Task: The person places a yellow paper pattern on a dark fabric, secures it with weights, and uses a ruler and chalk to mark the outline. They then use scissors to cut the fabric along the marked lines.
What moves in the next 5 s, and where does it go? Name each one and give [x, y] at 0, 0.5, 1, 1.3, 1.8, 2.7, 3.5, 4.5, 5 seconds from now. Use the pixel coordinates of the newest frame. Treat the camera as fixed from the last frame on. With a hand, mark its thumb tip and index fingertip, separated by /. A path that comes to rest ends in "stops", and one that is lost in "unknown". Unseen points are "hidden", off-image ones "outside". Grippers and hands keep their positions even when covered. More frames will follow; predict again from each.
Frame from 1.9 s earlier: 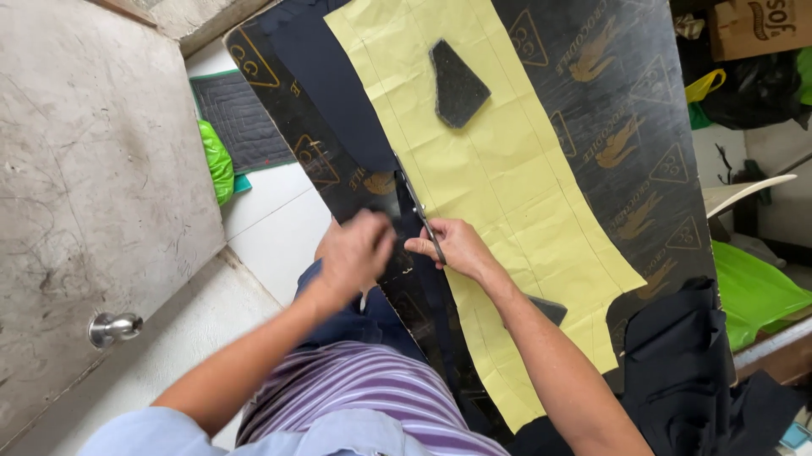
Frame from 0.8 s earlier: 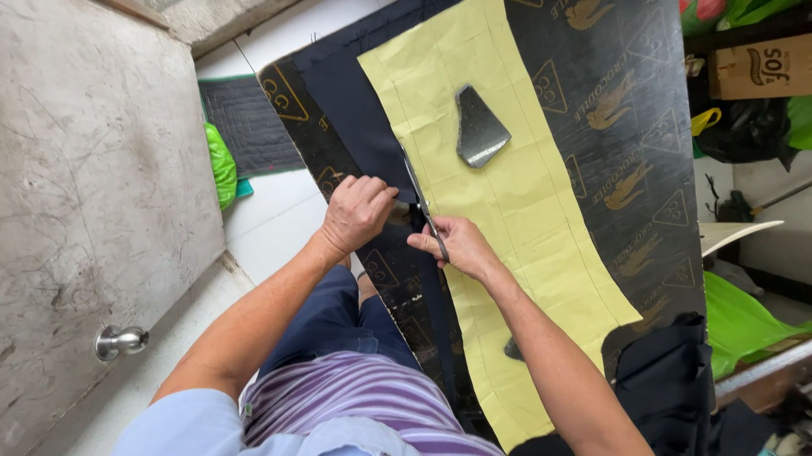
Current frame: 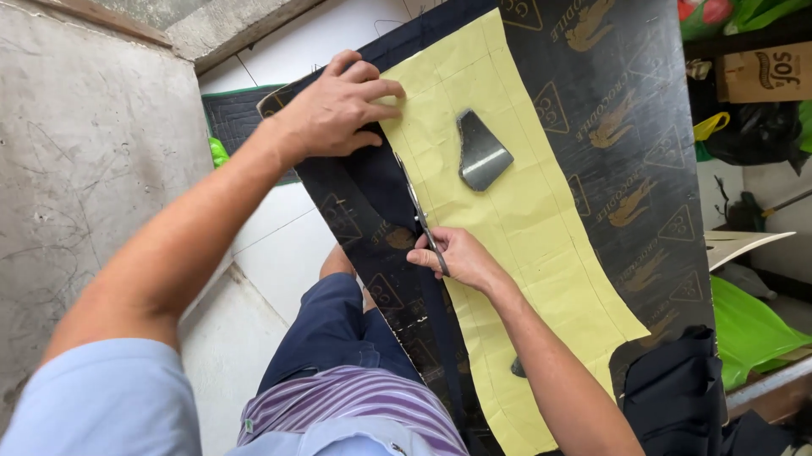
metal tailor scissors: [421, 219] [415, 200] [405, 182] [403, 182] [402, 174] [375, 133] [362, 116] [389, 298] [432, 435]
wide dark fabric offcut: [376, 171] [376, 171] [376, 171] [376, 171] [376, 171] [376, 171] [376, 171] [314, 120] [366, 211]
left hand: [380, 143]/[395, 118] [360, 146]/[390, 108] [351, 127]/[396, 81] [350, 128]/[395, 81] [345, 123]/[339, 91] [342, 123]/[335, 95] [341, 132]/[334, 103] [357, 201]/[373, 183] [375, 248]/[372, 229]
right hand: [405, 254]/[417, 253] [400, 235]/[414, 237] [388, 216]/[406, 220] [386, 215]/[407, 222] [388, 210]/[401, 210] [360, 174]/[381, 175] [347, 150]/[372, 161] [367, 314]/[372, 331] [403, 454]/[396, 439]

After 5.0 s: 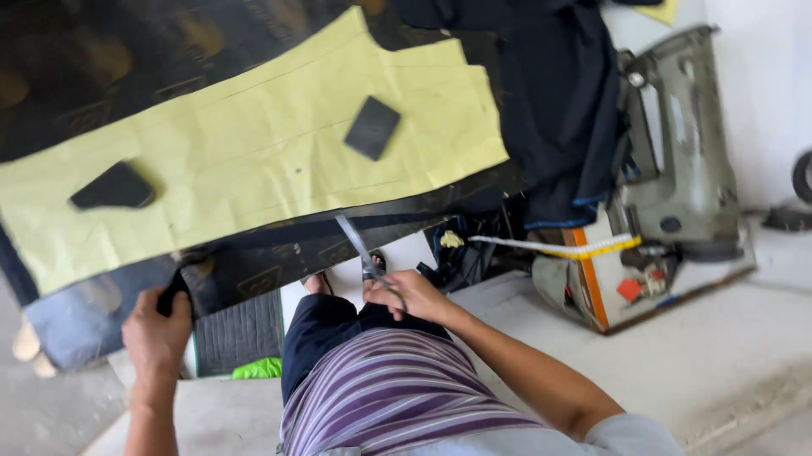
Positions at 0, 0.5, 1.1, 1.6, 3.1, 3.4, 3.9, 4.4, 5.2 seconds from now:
metal tailor scissors: [369, 265] [448, 323] [474, 308] [457, 312] [6, 329] outside outside outside outside
wide dark fabric offcut: [171, 291] [409, 170] [631, 318] [624, 282] stops
left hand: [182, 294]/[174, 292] [428, 155]/[422, 151] [682, 300]/[704, 285] [486, 238]/[496, 222] [41, 287]/[34, 309] [35, 288]/[25, 308] [39, 290]/[29, 312] [43, 289]/[35, 308] [30, 287]/[22, 307]
right hand: [366, 298]/[371, 298] [439, 321]/[441, 345] [456, 307]/[456, 327] [442, 321]/[445, 337] outside/[16, 360] outside/[7, 359] outside/[4, 348] outside outside

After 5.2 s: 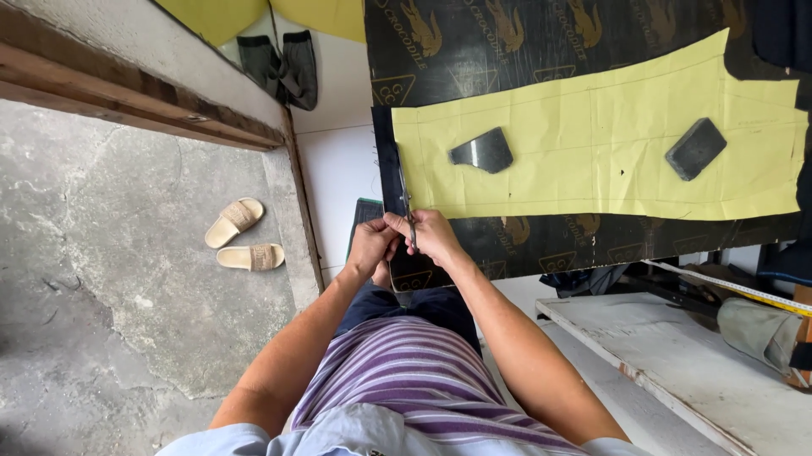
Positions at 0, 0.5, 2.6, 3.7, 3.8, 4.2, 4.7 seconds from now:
metal tailor scissors: [405, 198] [402, 179] outside stops
yellow paper pattern: [609, 149] [609, 149] [609, 149] [596, 150] [596, 154] [604, 156] [564, 160]
dark five-sided stone weight: [483, 151] [483, 151] [483, 151] [518, 87] [535, 49] [536, 36] [536, 36]
right hand: [390, 219]/[398, 229] [380, 195]/[396, 212] [785, 149]/[803, 132] [666, 164]/[676, 131] [658, 174]/[665, 144] [682, 178]/[698, 148] [633, 222]/[617, 191]

